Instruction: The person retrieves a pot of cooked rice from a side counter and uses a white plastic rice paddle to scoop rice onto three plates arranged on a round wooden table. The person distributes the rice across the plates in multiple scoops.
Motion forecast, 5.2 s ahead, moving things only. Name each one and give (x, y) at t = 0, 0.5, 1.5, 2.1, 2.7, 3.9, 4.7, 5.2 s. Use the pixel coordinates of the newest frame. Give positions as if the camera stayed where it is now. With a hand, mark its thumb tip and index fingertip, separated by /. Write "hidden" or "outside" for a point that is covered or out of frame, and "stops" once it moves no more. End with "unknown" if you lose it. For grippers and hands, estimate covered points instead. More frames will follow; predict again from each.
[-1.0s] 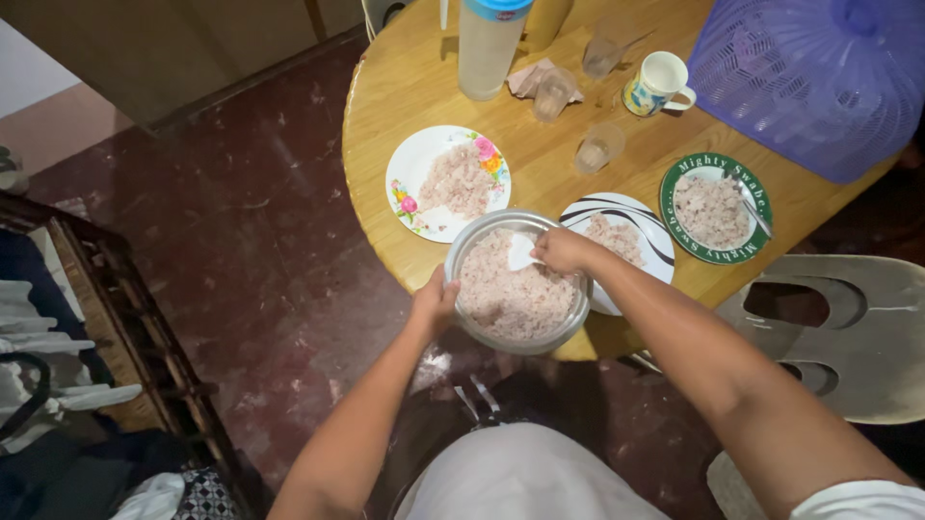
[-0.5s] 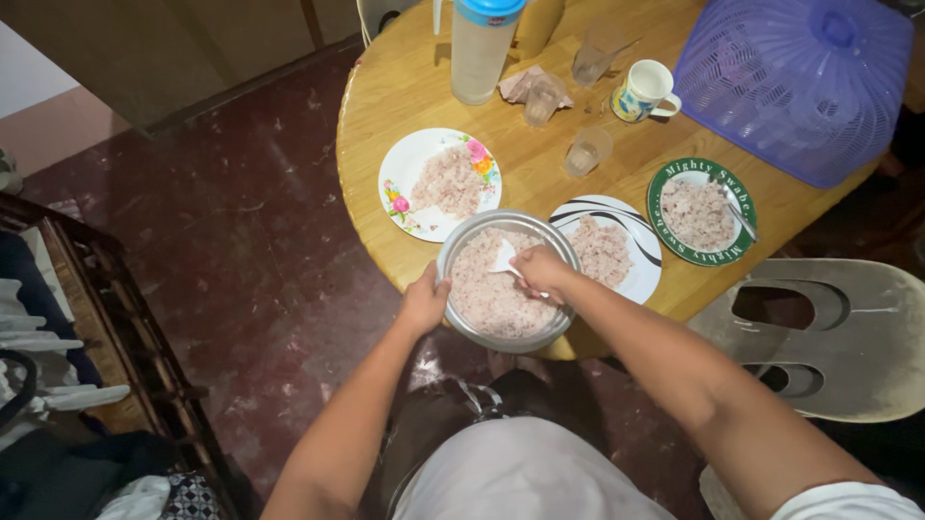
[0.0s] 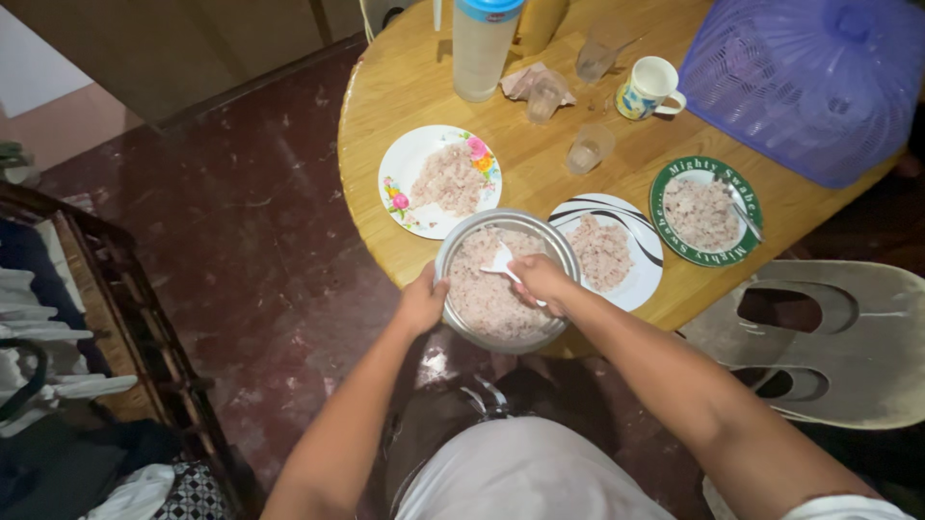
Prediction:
white plastic rice paddle: (502, 263) (519, 225) (466, 164) (456, 151) (452, 171) (443, 177) (481, 137) (457, 150)
right hand: (509, 264)/(505, 279) (539, 224)/(540, 241) (491, 168)/(487, 167) (481, 156)/(488, 161) (475, 183)/(476, 181) (461, 180)/(466, 184) (503, 148)/(494, 145) (478, 153)/(480, 161)

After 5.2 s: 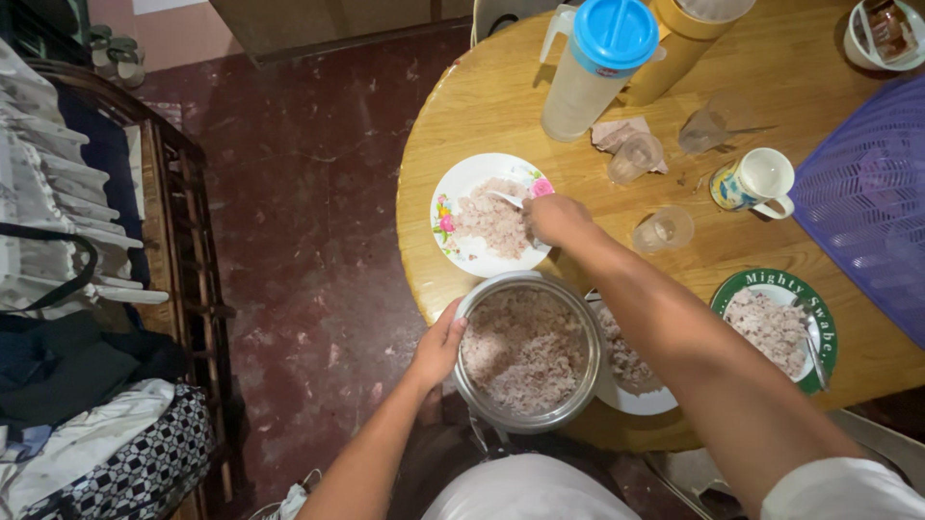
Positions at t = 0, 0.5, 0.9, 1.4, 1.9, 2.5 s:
white plastic rice paddle: (510, 199) (516, 204) (525, 194) (522, 206) (476, 231) (531, 274)
right hand: (530, 210)/(531, 216) (535, 221)/(535, 220) (540, 205)/(542, 204) (541, 225)/(542, 221) (500, 241)/(499, 241) (567, 295)/(556, 288)

